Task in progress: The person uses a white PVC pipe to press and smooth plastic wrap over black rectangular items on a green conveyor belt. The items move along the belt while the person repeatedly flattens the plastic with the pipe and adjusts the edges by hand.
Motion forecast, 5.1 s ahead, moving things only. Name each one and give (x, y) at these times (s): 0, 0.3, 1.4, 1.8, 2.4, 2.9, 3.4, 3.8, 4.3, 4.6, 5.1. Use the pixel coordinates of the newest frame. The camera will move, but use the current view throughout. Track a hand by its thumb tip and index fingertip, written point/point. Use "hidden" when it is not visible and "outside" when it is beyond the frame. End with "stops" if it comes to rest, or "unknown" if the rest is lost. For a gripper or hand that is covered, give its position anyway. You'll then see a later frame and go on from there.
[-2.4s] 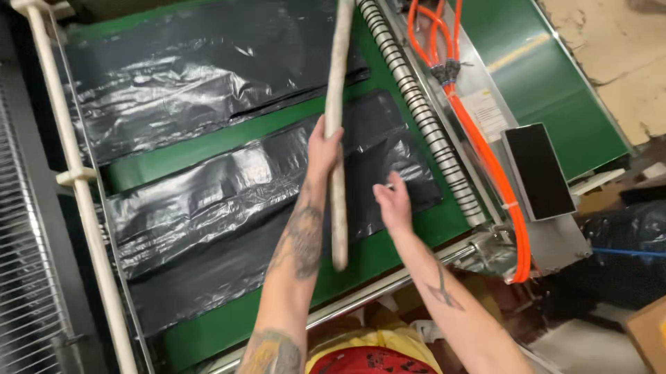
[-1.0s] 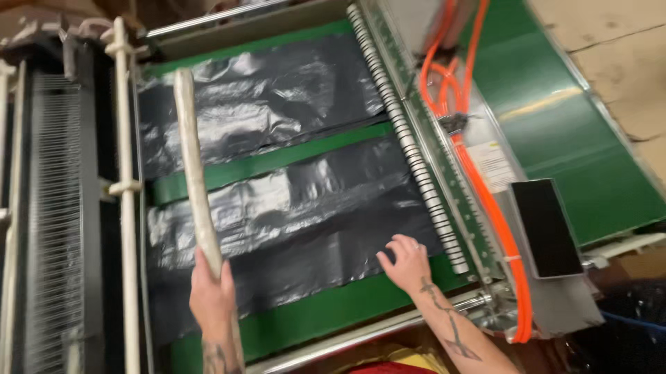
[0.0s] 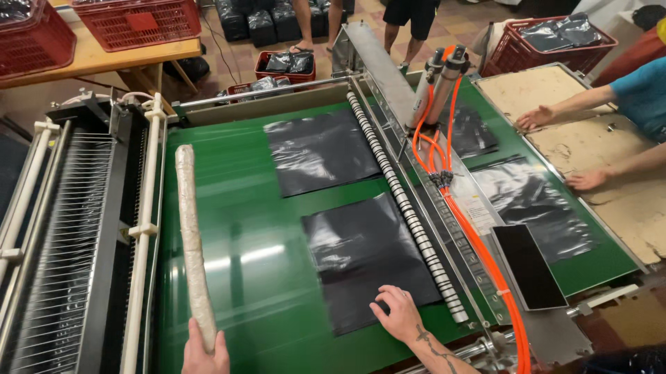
white wrapped pipe: (191, 249) (188, 249) (332, 202) (308, 232) (221, 278) (152, 286) (285, 235) (337, 239) (199, 292) (158, 285) (319, 227)
left hand: (222, 335)/(192, 320) (219, 335)/(188, 320) (334, 240)/(320, 222) (301, 287)/(287, 264) outside/(211, 365) (196, 348)/(162, 342) (298, 247)/(279, 236) (329, 279)/(318, 257) outside/(194, 373) (191, 346)/(153, 338) (329, 239)/(311, 221)
right hand: (373, 306)/(377, 303) (374, 305)/(379, 304) (381, 259)/(379, 262) (369, 302)/(378, 279) (367, 298)/(375, 278) (331, 328)/(328, 313) (285, 333)/(291, 295) (381, 305)/(390, 287) (365, 323)/(368, 300) (357, 332)/(359, 311) (348, 276)/(367, 258)

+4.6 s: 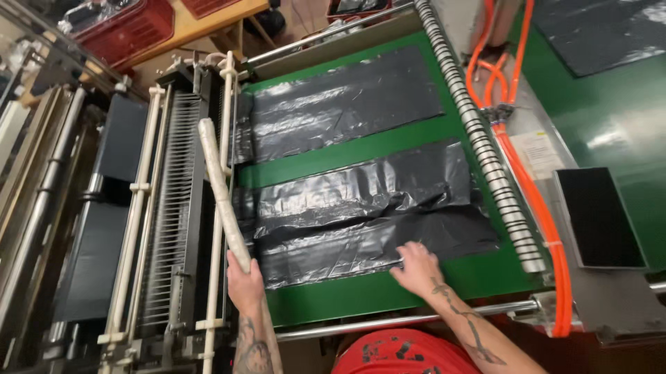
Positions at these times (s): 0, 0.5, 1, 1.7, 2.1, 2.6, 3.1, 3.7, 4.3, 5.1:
white wrapped pipe: (228, 213) (364, 171) (351, 179) (236, 186) (370, 162) (339, 174) (213, 209) (350, 167) (312, 175) (270, 181)
left hand: (254, 261)/(228, 252) (372, 182)/(357, 165) (341, 231)/(328, 209) (254, 218)/(234, 206) (380, 182)/(364, 167) (340, 198)/(326, 180) (236, 251)/(211, 244) (360, 182)/(344, 166) (317, 201)/(301, 187) (284, 208)/(278, 203)
right hand: (394, 270)/(399, 252) (389, 218)/(411, 203) (410, 245)/(420, 227) (322, 305)/(311, 285) (386, 216)/(387, 209) (404, 224)/(413, 210) (315, 301)/(307, 278) (378, 213)/(392, 199) (376, 224)/(385, 208) (313, 256)/(319, 231)

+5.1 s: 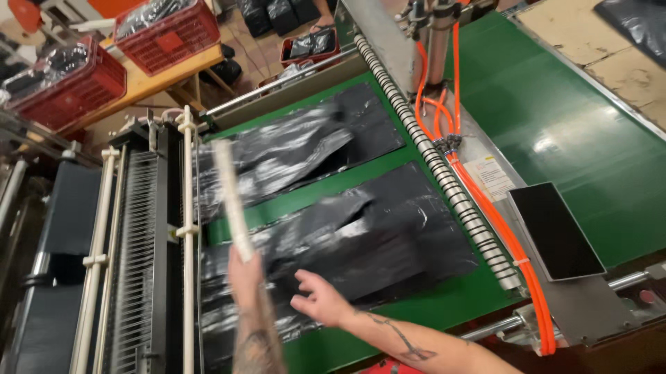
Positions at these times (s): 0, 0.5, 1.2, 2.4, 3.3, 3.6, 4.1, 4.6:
white wrapped pipe: (239, 229) (361, 203) (158, 248) (282, 218) (293, 210) (369, 185) (240, 233) (179, 253)
left hand: (257, 254)/(250, 250) (363, 222)/(350, 206) (196, 312)/(168, 304) (289, 236)/(272, 221) (307, 227)/(289, 216) (367, 219)/(353, 199) (252, 277)/(236, 259) (209, 297)/(181, 288)
right hand: (294, 300)/(297, 273) (429, 231)/(443, 227) (290, 338)/(281, 320) (358, 248)/(360, 236) (315, 278)/(322, 253) (419, 232)/(436, 228) (333, 287)/(334, 265) (310, 364)/(300, 338)

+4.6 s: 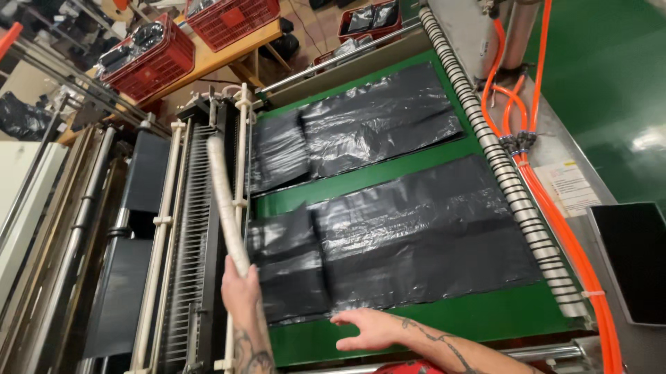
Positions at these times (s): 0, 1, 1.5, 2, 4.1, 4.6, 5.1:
white wrapped pipe: (230, 223) (325, 197) (343, 182) (362, 167) (321, 206) (285, 210) (244, 214)
left hand: (253, 267)/(230, 255) (325, 234)/(317, 221) unknown
right hand: (339, 347)/(333, 320) (412, 243)/(425, 227) unknown

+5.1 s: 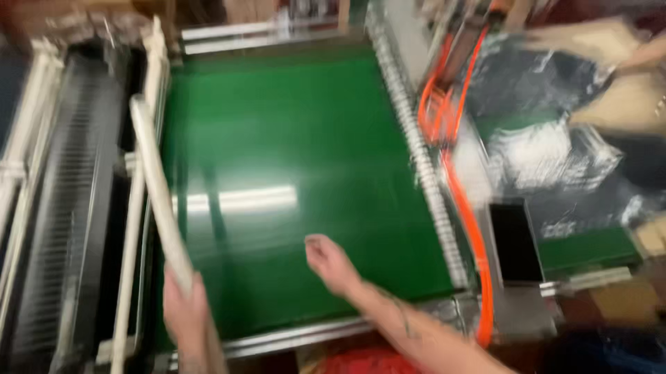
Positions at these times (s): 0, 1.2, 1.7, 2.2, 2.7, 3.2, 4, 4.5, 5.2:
white wrapped pipe: (162, 208) (318, 215) (162, 164) (134, 191) (207, 168) (306, 197) (128, 207) (310, 186) (208, 222)
left hand: (198, 305)/(168, 293) (300, 268)/(296, 244) (182, 298)/(168, 268) (172, 283)/(133, 266) (228, 225)/(214, 219) (312, 198)/(300, 182) (148, 278)/(118, 259) (315, 220)/(300, 204) (223, 280)/(201, 260)
right hand: (309, 284)/(308, 266) (362, 285)/(380, 262) (362, 285)/(380, 262) (315, 272)/(322, 255) (271, 279)/(275, 284) (391, 237)/(405, 235) (243, 303)/(247, 270) (344, 241)/(359, 233) (305, 270)/(307, 256)

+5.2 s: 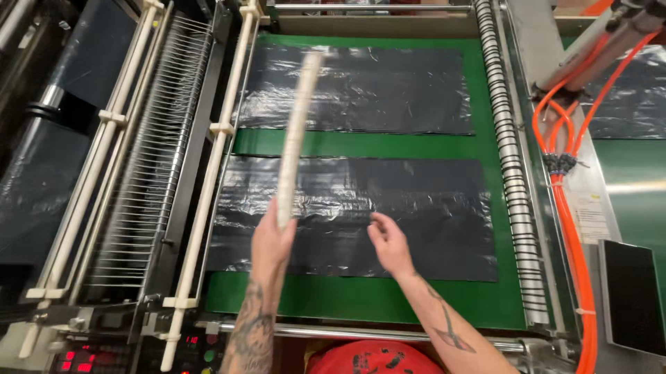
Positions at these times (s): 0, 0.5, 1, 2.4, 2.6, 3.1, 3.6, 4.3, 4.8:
white wrapped pipe: (290, 161) (230, 131) (418, 163) (347, 167) (412, 166) (306, 198) (205, 149) (446, 161) (304, 176)
left hand: (297, 220)/(278, 197) (251, 196)/(226, 177) (419, 182)/(405, 161) (357, 182)/(345, 165) (406, 192)/(399, 171) (295, 279)/(278, 251) (235, 221)/(203, 204) (424, 202)/(420, 179) (307, 255)/(292, 228)
right hand: (372, 228)/(374, 215) (303, 278)/(298, 257) (430, 230)/(447, 222) (367, 240)/(377, 220) (439, 231)/(458, 224) (398, 268)/(405, 252) (331, 298)/(327, 281) (464, 238)/(485, 234) (388, 253)/(395, 238)

